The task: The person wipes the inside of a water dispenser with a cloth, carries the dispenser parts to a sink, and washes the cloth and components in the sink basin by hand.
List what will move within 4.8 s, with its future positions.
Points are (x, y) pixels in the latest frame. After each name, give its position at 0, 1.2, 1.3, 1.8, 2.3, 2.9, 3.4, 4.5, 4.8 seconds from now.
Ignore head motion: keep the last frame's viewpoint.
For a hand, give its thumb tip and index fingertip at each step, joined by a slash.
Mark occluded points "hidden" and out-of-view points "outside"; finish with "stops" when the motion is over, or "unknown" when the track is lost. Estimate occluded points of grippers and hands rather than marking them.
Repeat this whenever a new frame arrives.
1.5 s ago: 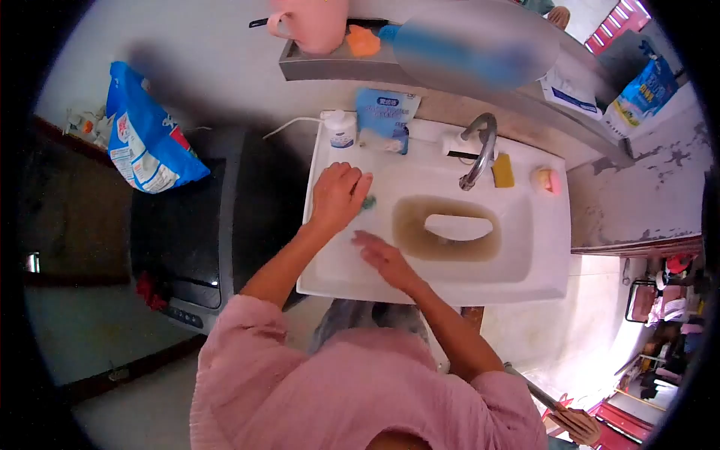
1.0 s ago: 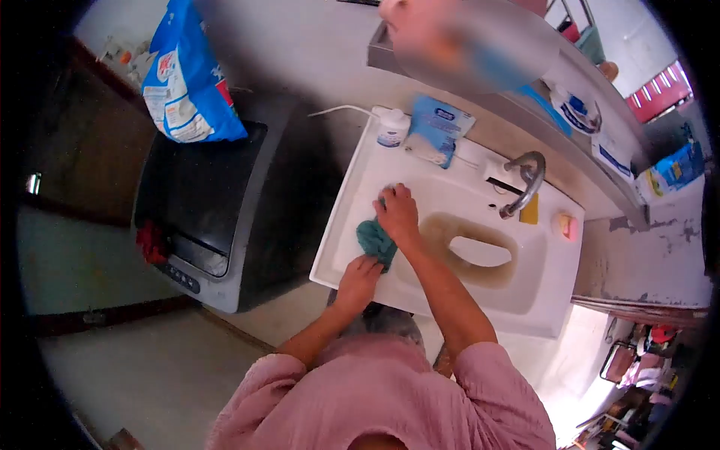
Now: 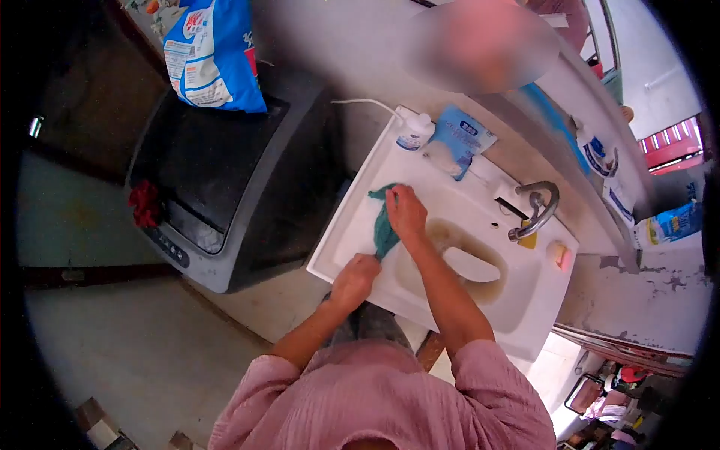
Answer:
teal cleaning cloth: (385, 226) (384, 231) (389, 229) (384, 237) (397, 239) (413, 224) (442, 245) (383, 253) (381, 253)
right hand: (391, 193)/(394, 193) (381, 235)/(386, 235) (385, 238)/(390, 238) (386, 229)/(388, 228) (408, 204)/(413, 206) (457, 198)/(455, 198) (430, 256)/(434, 250) (396, 221)/(399, 216) (387, 230)/(387, 229)

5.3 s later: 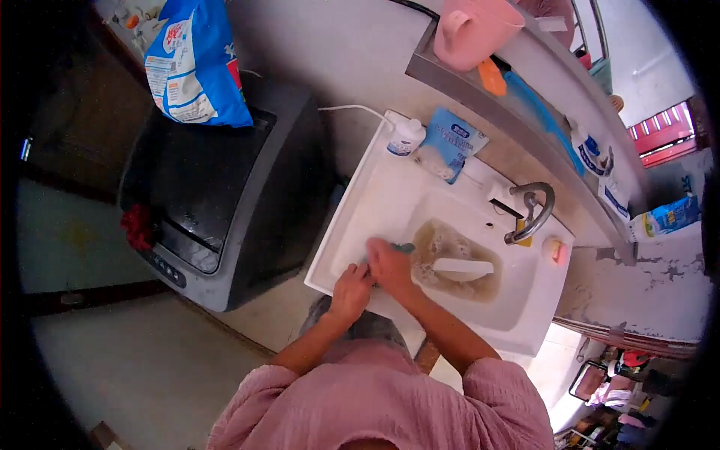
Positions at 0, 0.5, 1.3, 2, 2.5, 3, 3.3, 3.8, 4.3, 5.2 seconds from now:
teal cleaning cloth: (396, 250) (380, 263) (445, 243) (464, 274) (455, 262) (450, 257) (480, 276) (453, 258) (441, 265) (452, 256)
left hand: (363, 286)/(374, 275) (364, 285)/(377, 275) (392, 289)/(399, 281) (472, 265)/(462, 261) (435, 252)/(438, 240) (439, 269)/(435, 262) (499, 293)/(494, 279) (429, 246)/(421, 245) (426, 251)/(419, 247) (432, 244)/(430, 240)
right hand: (374, 246)/(374, 238) (385, 242)/(386, 235) (435, 268)/(439, 256) (479, 263)/(472, 259) (470, 256)/(476, 249) (465, 271)/(468, 263) (487, 263)/(476, 259) (467, 250)/(473, 240) (461, 269)/(460, 252) (474, 247)/(478, 239)

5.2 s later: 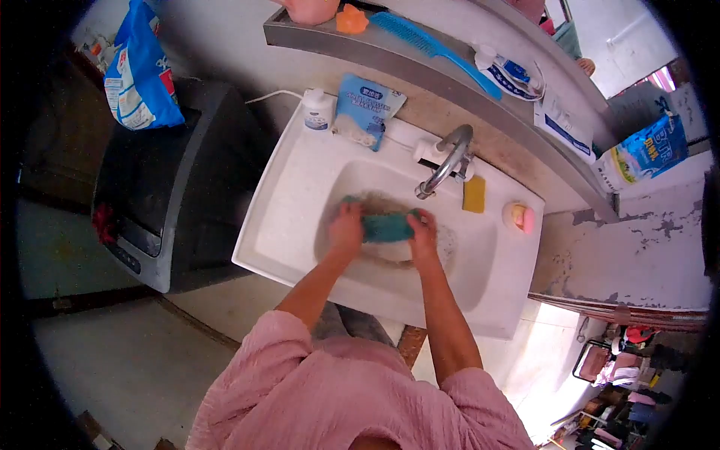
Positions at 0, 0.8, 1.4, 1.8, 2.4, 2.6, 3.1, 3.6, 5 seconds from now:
teal cleaning cloth: (386, 227) (408, 259) (376, 230) (322, 185) (317, 139) (313, 149) (318, 237) (377, 206) (385, 230)
left hand: (361, 216)/(361, 212) (415, 241)/(412, 239) (355, 215)/(356, 212) (304, 190)/(310, 169) (304, 151)/(308, 140) (293, 169)/(297, 158) (315, 268)/(313, 258) (336, 238)/(345, 219) (363, 201)/(359, 195)
right hand: (409, 215)/(417, 208) (406, 230)/(395, 226) (395, 223)/(403, 214) (340, 197)/(354, 177) (325, 168)/(326, 142) (319, 179)/(314, 159) (331, 263)/(325, 250) (384, 228)/(397, 206) (415, 221)/(417, 215)

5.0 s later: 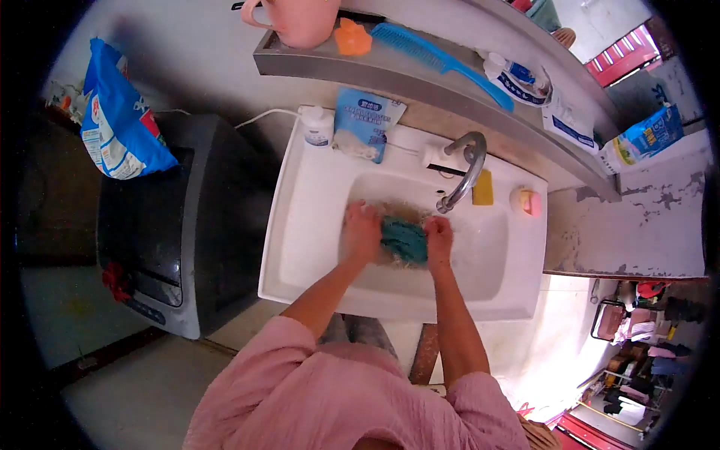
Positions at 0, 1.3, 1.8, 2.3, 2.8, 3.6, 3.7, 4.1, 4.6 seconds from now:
teal cleaning cloth: (404, 238) (399, 252) (381, 240) (407, 252) (356, 208) (319, 253) (333, 260) (404, 246) (383, 233)
left hand: (380, 216)/(375, 210) (388, 230)/(382, 225) (374, 241)/(368, 236) (432, 279)/(427, 274) (335, 190)/(343, 180) (301, 294)/(301, 288) (332, 299)/(332, 293) (367, 249)/(369, 233) (370, 263)/(367, 254)
right hand: (430, 223)/(430, 217) (405, 232)/(401, 228) (387, 254)/(386, 247) (411, 247)/(400, 237) (372, 220)/(378, 209) (355, 288)/(342, 283) (371, 291)/(361, 285) (427, 229)/(430, 218) (389, 273)/(383, 261)

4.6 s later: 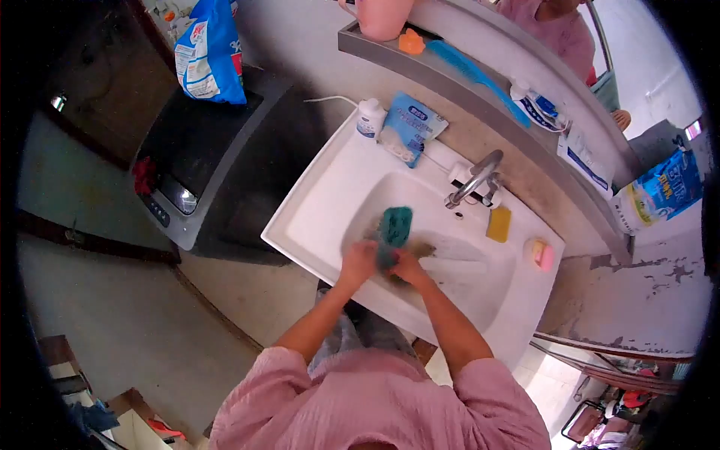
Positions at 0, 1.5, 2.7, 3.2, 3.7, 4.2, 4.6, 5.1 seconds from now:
teal cleaning cloth: (394, 232) (401, 233) (423, 247) (401, 245) (444, 261) (418, 244) (399, 241) (417, 250)
left hand: (371, 253)/(372, 244) (399, 260)/(392, 250) (414, 234)/(410, 231) (389, 248)/(380, 236) (453, 267)/(446, 255) (397, 231)/(388, 224) (389, 250)/(375, 237) (445, 259)/(438, 253)
right hand: (385, 271)/(385, 260) (412, 253)/(413, 236) (434, 226)/(427, 228) (404, 257)/(411, 253) (445, 243)/(432, 242) (436, 224)/(438, 227) (398, 266)/(405, 259) (448, 240)/(433, 244)

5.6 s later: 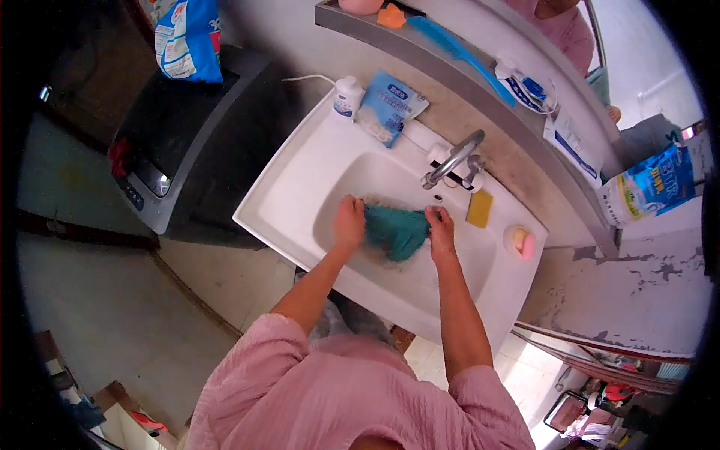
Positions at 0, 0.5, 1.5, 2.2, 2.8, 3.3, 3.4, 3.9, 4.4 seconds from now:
teal cleaning cloth: (396, 229) (388, 245) (363, 220) (357, 162) (327, 127) (329, 126) (338, 122) (350, 110) (350, 110)
small light blue pouch: (389, 108) (389, 108) (389, 108) (389, 108) (374, 102) (382, 119) (393, 118) (414, 97) (450, 112)
left hand: (361, 204)/(359, 206) (371, 226)/(365, 221) (358, 214)/(344, 214) (355, 186)/(360, 181) (333, 147)/(339, 147) (345, 176)/(353, 149) (356, 165)/(361, 138) (401, 117)/(394, 117) (422, 141)/(426, 124)
right hand: (427, 209)/(424, 209) (406, 228)/(402, 228) (386, 209)/(387, 207) (378, 192)/(380, 183) (382, 141)/(403, 137) (395, 154)/(409, 158) (399, 158)/(415, 161) (394, 186)/(411, 174) (404, 166)/(427, 153)

